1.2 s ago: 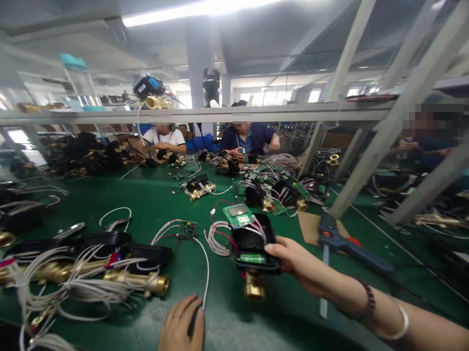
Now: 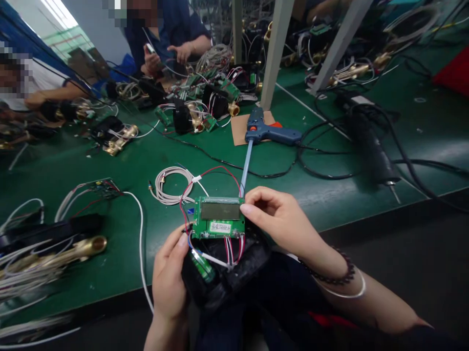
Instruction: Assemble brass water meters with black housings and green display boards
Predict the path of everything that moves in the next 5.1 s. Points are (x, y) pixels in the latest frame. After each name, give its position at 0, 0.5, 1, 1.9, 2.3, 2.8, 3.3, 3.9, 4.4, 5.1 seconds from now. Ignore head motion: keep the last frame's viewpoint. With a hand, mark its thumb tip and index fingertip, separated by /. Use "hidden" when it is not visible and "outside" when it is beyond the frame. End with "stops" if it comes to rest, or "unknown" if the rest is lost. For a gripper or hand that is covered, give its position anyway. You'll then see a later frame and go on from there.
brass water meter with black housing and cables: (226, 261) (226, 260) (225, 259) (220, 249) (217, 251) (218, 256) (218, 255) (216, 239) (151, 204) (203, 213)
green display circuit board: (221, 216) (221, 216) (225, 214) (213, 234) (214, 220) (206, 223) (206, 222) (204, 203) (177, 199) (151, 195)
left hand: (187, 232)/(192, 220) (188, 230)/(191, 222) (179, 248)/(181, 239) (233, 264)/(227, 255) (238, 258)/(229, 252) (214, 261)/(229, 257) (209, 256)/(222, 257) (226, 242)/(226, 235) outside/(33, 212) (184, 194)/(189, 203)
right hand: (242, 208)/(248, 215) (245, 206)/(252, 214) (249, 206)/(257, 214) (243, 222)/(253, 236) (235, 201)/(248, 214) (220, 213)/(210, 199) (217, 218)/(213, 196) (228, 195)/(217, 177) (198, 254)/(193, 258) (221, 252)/(211, 245)

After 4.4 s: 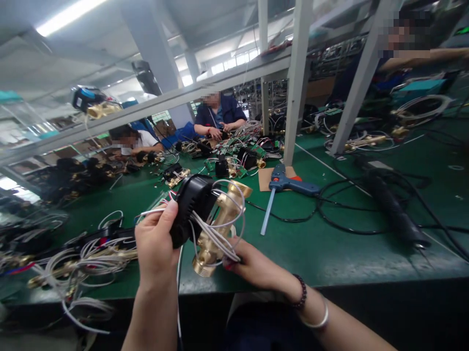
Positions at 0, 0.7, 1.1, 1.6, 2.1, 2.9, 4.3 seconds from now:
brass water meter with black housing and cables: (209, 216) (233, 238) (233, 239) (231, 240) (226, 240) (225, 246) (241, 242)
green display circuit board: (219, 220) (200, 216) (203, 218) (205, 217) (202, 216) (196, 215) (196, 215)
left hand: (176, 202)/(176, 207) (222, 219)/(223, 227) (222, 219)/(223, 227) (217, 216)/(219, 223) (212, 216)/(211, 222) (182, 210)/(182, 218) (233, 262)/(238, 250)
right hand: (227, 265)/(223, 268) (243, 277)/(236, 268) (259, 240)/(250, 238) (241, 258)/(241, 260) (230, 227)/(225, 216) (219, 231)/(209, 228) (231, 225)/(240, 236)

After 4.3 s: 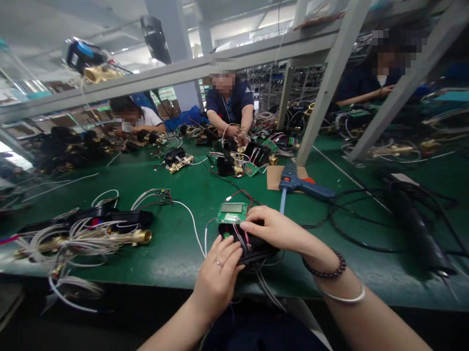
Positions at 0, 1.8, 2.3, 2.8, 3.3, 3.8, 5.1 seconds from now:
brass water meter with black housing and cables: (248, 244) (303, 262) (281, 261) (264, 259) (251, 259) (249, 254) (254, 257)
green display circuit board: (232, 212) (242, 252) (256, 257) (232, 216) (248, 221) stops
left hand: (237, 264)/(244, 252) (239, 270)/(248, 268) (253, 270)/(261, 265) (230, 216)/(236, 217) (238, 222)/(246, 219) (220, 268)/(231, 234) (250, 288)/(240, 244)
right hand: (238, 223)/(246, 236) (305, 245)/(294, 245) unknown

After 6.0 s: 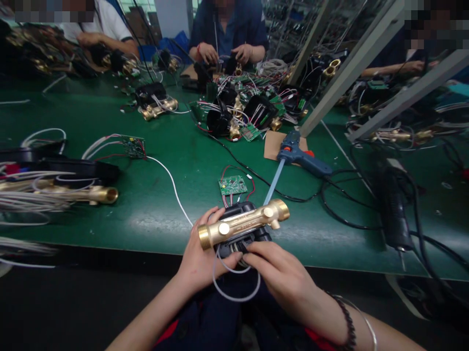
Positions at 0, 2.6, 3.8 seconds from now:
brass water meter with black housing and cables: (242, 228) (230, 219) (243, 223)
small black cable clamp: hidden (404, 210) (248, 247)
left hand: (234, 251)/(224, 210) (234, 233)/(221, 199) (237, 247)/(224, 244)
right hand: (255, 264)/(241, 260) (394, 223)/(398, 187) (253, 265)/(239, 256)

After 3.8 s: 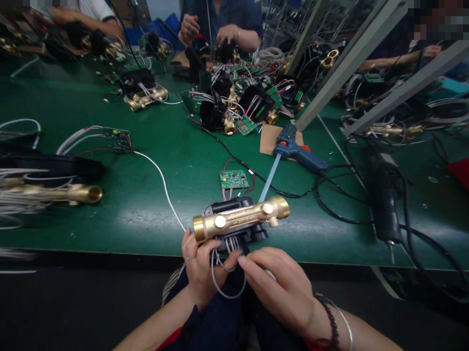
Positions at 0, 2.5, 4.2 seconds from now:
brass water meter with black housing and cables: (238, 222) (221, 221) (234, 222)
small black cable clamp: (243, 249) (232, 234) (234, 239)
black electric screwdriver: (385, 198) (385, 198) (462, 297)
left hand: (232, 248)/(218, 245) (226, 240)/(223, 242) (231, 242)/(229, 243)
right hand: (248, 268)/(233, 259) (404, 194)/(400, 192) unknown

